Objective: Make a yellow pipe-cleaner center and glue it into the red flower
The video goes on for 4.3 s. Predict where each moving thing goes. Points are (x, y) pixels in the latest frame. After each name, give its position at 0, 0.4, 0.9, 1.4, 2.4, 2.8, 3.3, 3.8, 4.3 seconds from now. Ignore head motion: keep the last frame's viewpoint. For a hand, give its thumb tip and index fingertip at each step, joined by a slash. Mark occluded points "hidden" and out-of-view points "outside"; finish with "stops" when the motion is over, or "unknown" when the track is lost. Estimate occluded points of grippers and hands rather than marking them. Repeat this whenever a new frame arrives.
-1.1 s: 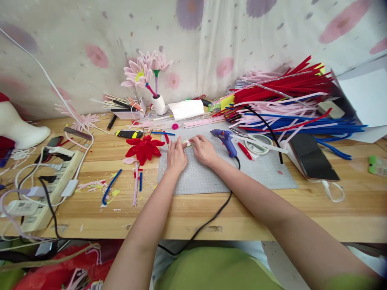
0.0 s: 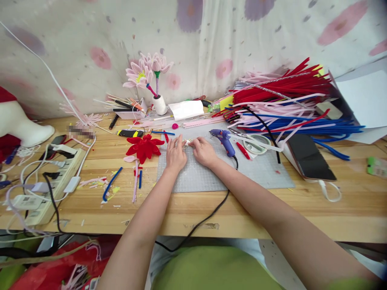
yellow and white pipe-cleaner flower center: (187, 143) (187, 143) (186, 143) (187, 142) (186, 144) (190, 142) (190, 146) (191, 152) (194, 153)
left hand: (181, 152)/(183, 134) (181, 152)/(183, 136) (182, 153)/(184, 136) (181, 152)/(183, 136) (185, 145)/(183, 131) (188, 141)/(177, 136) (181, 141)/(175, 139) (183, 145)/(178, 142) (176, 153)/(169, 138)
right hand: (196, 149)/(191, 145) (196, 150)/(191, 145) (196, 149)/(190, 142) (195, 150)/(188, 141) (201, 146)/(195, 134) (194, 141)/(195, 135) (191, 146)/(194, 138) (192, 152)/(193, 143) (195, 152)/(195, 143)

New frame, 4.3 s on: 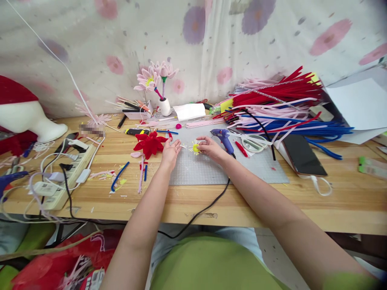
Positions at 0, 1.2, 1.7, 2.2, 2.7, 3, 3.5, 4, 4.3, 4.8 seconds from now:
left hand: (179, 149)/(173, 136) (192, 145)/(187, 142) (194, 147)/(186, 142) (196, 146)/(186, 142) (195, 146)/(186, 142) (193, 146)/(184, 143) (192, 145)/(183, 144) stops

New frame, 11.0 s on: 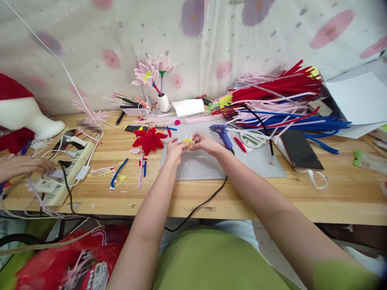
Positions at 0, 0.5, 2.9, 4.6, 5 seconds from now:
yellow and white pipe-cleaner flower center: (189, 142) (188, 141) (191, 141) (200, 147) (192, 143)
red pipe-cleaner flower: (149, 140) (149, 140) (147, 126) (178, 130) (178, 130)
left hand: (190, 142)/(178, 138) (189, 140)/(177, 137) (145, 129)/(138, 125) (197, 144)/(194, 143) (193, 144)/(189, 144)
right hand: (189, 149)/(192, 139) (189, 149)/(192, 138) (195, 141)/(198, 134) (202, 142)/(206, 136) (203, 146)/(204, 139)

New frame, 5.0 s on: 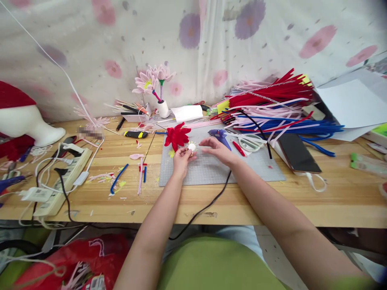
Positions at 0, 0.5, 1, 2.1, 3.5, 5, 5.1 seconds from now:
blue hot glue gun: (220, 137) (219, 137) (217, 132) (211, 145) stops
right hand: (203, 150)/(203, 144) (214, 145)/(220, 143) (209, 139)/(209, 137) (206, 151)/(206, 149) (206, 149)/(207, 146) (208, 152)/(209, 149) (209, 151)/(209, 147)

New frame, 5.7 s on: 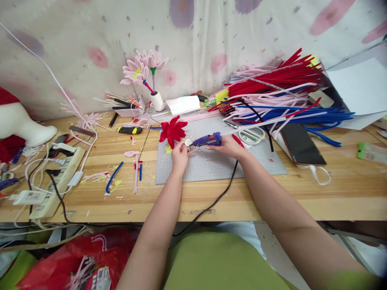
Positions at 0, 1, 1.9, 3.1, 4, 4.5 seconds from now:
yellow and white pipe-cleaner flower center: (187, 143) (187, 140) (190, 141) (191, 137) (174, 135) (170, 135)
blue hot glue gun: (210, 139) (219, 129) stops
left hand: (187, 144)/(189, 141) (185, 143)/(186, 141) (188, 145)/(191, 139) (165, 140)/(168, 140) (165, 129)/(162, 122) (167, 136)/(163, 126)
right hand: (205, 148)/(205, 143) (214, 133)/(220, 130) (198, 140)/(194, 138) (197, 136)/(196, 137) (177, 134)/(178, 134) (174, 136)/(176, 136)

